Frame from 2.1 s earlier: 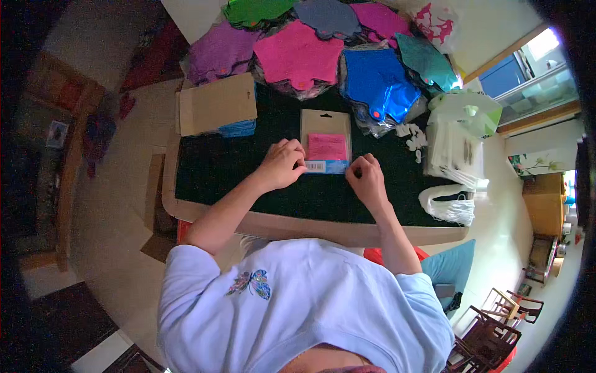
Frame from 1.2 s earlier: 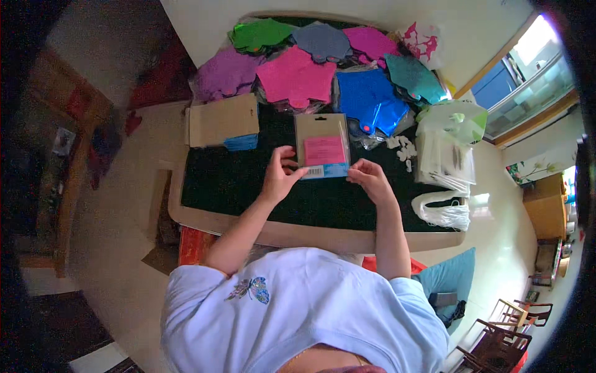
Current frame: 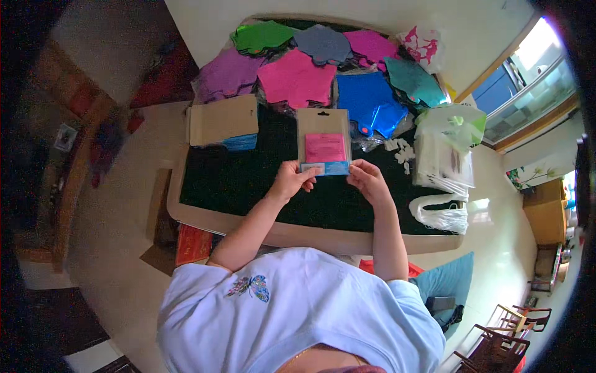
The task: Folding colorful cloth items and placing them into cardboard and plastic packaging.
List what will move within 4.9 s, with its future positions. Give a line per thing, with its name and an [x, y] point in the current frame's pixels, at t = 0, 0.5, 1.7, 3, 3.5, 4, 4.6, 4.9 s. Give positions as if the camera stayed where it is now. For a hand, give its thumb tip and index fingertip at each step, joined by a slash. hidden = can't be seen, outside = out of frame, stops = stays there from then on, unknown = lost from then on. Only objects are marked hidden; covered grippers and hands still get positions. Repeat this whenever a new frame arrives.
plastic packet with cardboard backing and pink contents: [324, 143] [327, 137] [232, 141] hidden hidden hidden hidden hidden
pink star-shaped foil balloon: [297, 78] [297, 78] [297, 78] [292, 76] [292, 69] [299, 91] [300, 174] [309, 174]
left hand: [318, 170]/[316, 172] [304, 167]/[307, 173] [225, 186]/[231, 187] [215, 105]/[216, 99] [308, 92]/[309, 88] [291, 80]/[292, 72] [304, 184]/[316, 174] [237, 101]/[240, 97]
right hand: [351, 166]/[350, 167] [357, 164]/[355, 165] [277, 151]/[274, 156] [300, 100]/[300, 94] [313, 68]/[313, 70] [328, 133]/[325, 129] [320, 154]/[315, 140] [296, 116]/[287, 104]

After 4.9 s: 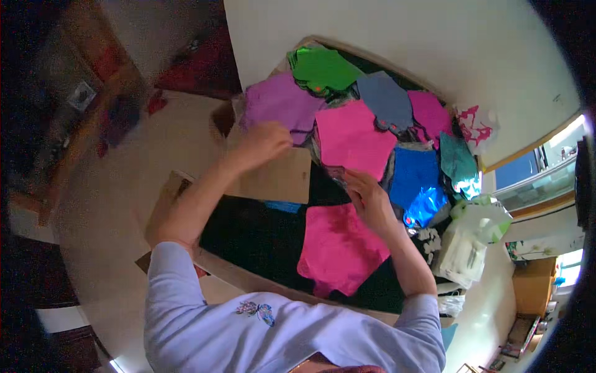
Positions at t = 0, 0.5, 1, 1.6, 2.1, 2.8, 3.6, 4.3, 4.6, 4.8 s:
bunch of foil balloons with purple top sheet: [281, 103] [277, 98] [282, 91] [327, 55] [325, 51] [348, 69] [406, 81] [394, 101] stops
left hand: [288, 150]/[292, 145] [277, 130]/[276, 128] [280, 119]/[281, 113] [284, 126]/[289, 118] [317, 98]/[316, 96] [318, 80]/[318, 73] [371, 119]/[370, 118] [378, 120]/[376, 119] [375, 117]/[375, 115] [378, 113]/[378, 110]
right hand: [350, 191]/[345, 176] [294, 129]/[281, 120] [291, 116]/[291, 112] [360, 26]/[359, 28] [330, 78]/[326, 74] [334, 74]/[337, 75] [408, 100]/[403, 90] [388, 120]/[383, 112] [387, 120]/[385, 117] [385, 120]/[385, 118]

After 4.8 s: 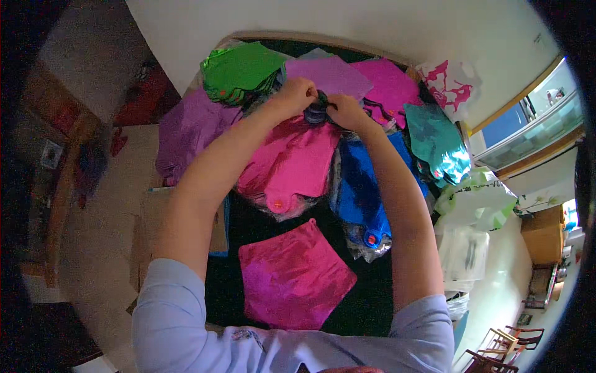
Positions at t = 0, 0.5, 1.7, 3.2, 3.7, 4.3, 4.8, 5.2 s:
bunch of foil balloons with purple top sheet: [326, 78] [326, 76] [455, 91] [395, 83] [397, 83] [397, 69] [449, 54] [463, 67]
left hand: [315, 100]/[314, 96] [310, 99]/[310, 87] [307, 108]/[321, 97] [378, 99]/[376, 99] [380, 96]/[375, 93] [381, 116]/[384, 106] [378, 112]/[387, 103] [387, 117]/[393, 103]
right hand: [326, 106]/[327, 103] [324, 104]/[323, 101] [477, 79]/[478, 84] [389, 106]/[389, 102] [385, 103]/[386, 99] [421, 59]/[423, 54] [492, 41]/[483, 39] [477, 92]/[474, 83]

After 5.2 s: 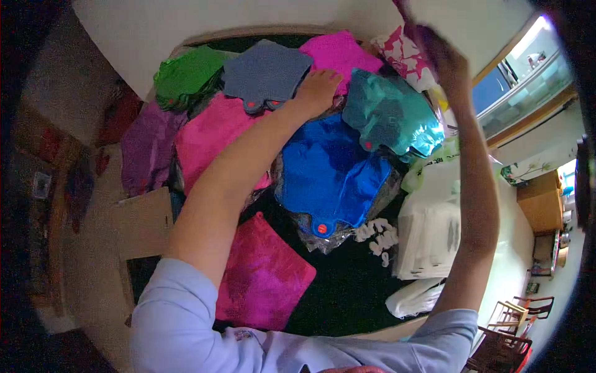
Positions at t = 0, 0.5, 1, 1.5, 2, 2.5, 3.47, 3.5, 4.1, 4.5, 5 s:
bunch of foil balloons with purple top sheet: [414, 26] [391, 103] [392, 103] [370, 127] [342, 161] [333, 161] [369, 112] [372, 110] [255, 278] [248, 279] [250, 266]
left hand: [342, 94]/[347, 79] [364, 141]/[363, 136] [376, 133]/[375, 129] [349, 149]/[348, 141] [320, 209]/[327, 206] [326, 202]/[325, 199] [340, 198]/[343, 180] [340, 198]/[343, 179] [212, 238]/[216, 217] [221, 251]/[202, 233] [225, 266]/[198, 247]
right hand: [436, 50]/[432, 41] [385, 129]/[382, 125] [386, 128]/[386, 128] [370, 154]/[357, 141] [346, 195]/[334, 179] [343, 197]/[333, 182] [415, 95]/[409, 78] [425, 84]/[418, 67] [290, 302]/[263, 294] [284, 299]/[278, 276] [305, 235]/[312, 221]

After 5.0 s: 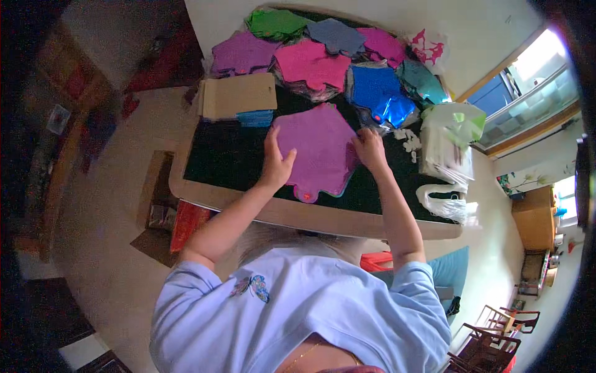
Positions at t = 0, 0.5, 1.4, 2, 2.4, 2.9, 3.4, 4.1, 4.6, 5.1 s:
bunch of foil balloons with purple top sheet: [315, 152] [330, 149] [326, 157] [323, 151] [321, 150] [320, 150] [320, 150] [319, 154] [317, 155] [319, 147]
left hand: [292, 151]/[277, 127] [297, 153]/[284, 127] [315, 114]/[310, 108] [294, 183]/[292, 175] [312, 196]/[310, 190] [305, 167]/[297, 167] [307, 196]/[300, 198] [314, 110]/[312, 107] [323, 106]/[322, 101] [321, 182]/[321, 174]
right hand: [355, 139]/[360, 130] [360, 135]/[363, 131] [345, 122]/[349, 117] [347, 189]/[348, 190] [337, 194]/[338, 193] [362, 167]/[362, 166] [336, 200]/[333, 198] [337, 112]/[338, 108] [333, 109]/[332, 105] [329, 158]/[326, 148]

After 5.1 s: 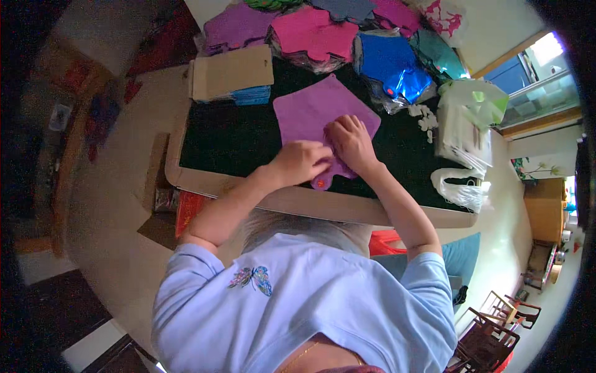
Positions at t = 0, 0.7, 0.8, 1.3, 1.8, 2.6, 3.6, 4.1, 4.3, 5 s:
pink star-shaped foil balloon: hidden hidden hidden hidden hidden hidden [317, 118] [319, 125] [319, 126] [318, 135]
bunch of foil balloons with purple top sheet: [323, 125] [322, 125] [324, 125] [321, 124] [324, 128] [324, 126] [335, 130] stops
left hand: [326, 163]/[327, 155] [320, 177]/[327, 166] [312, 179]/[326, 170] [317, 185]/[335, 185] [309, 101]/[303, 77] [293, 107]/[281, 98] [310, 112]/[305, 93] [314, 117]/[315, 95] [313, 119]/[316, 98] [318, 119]/[317, 99]

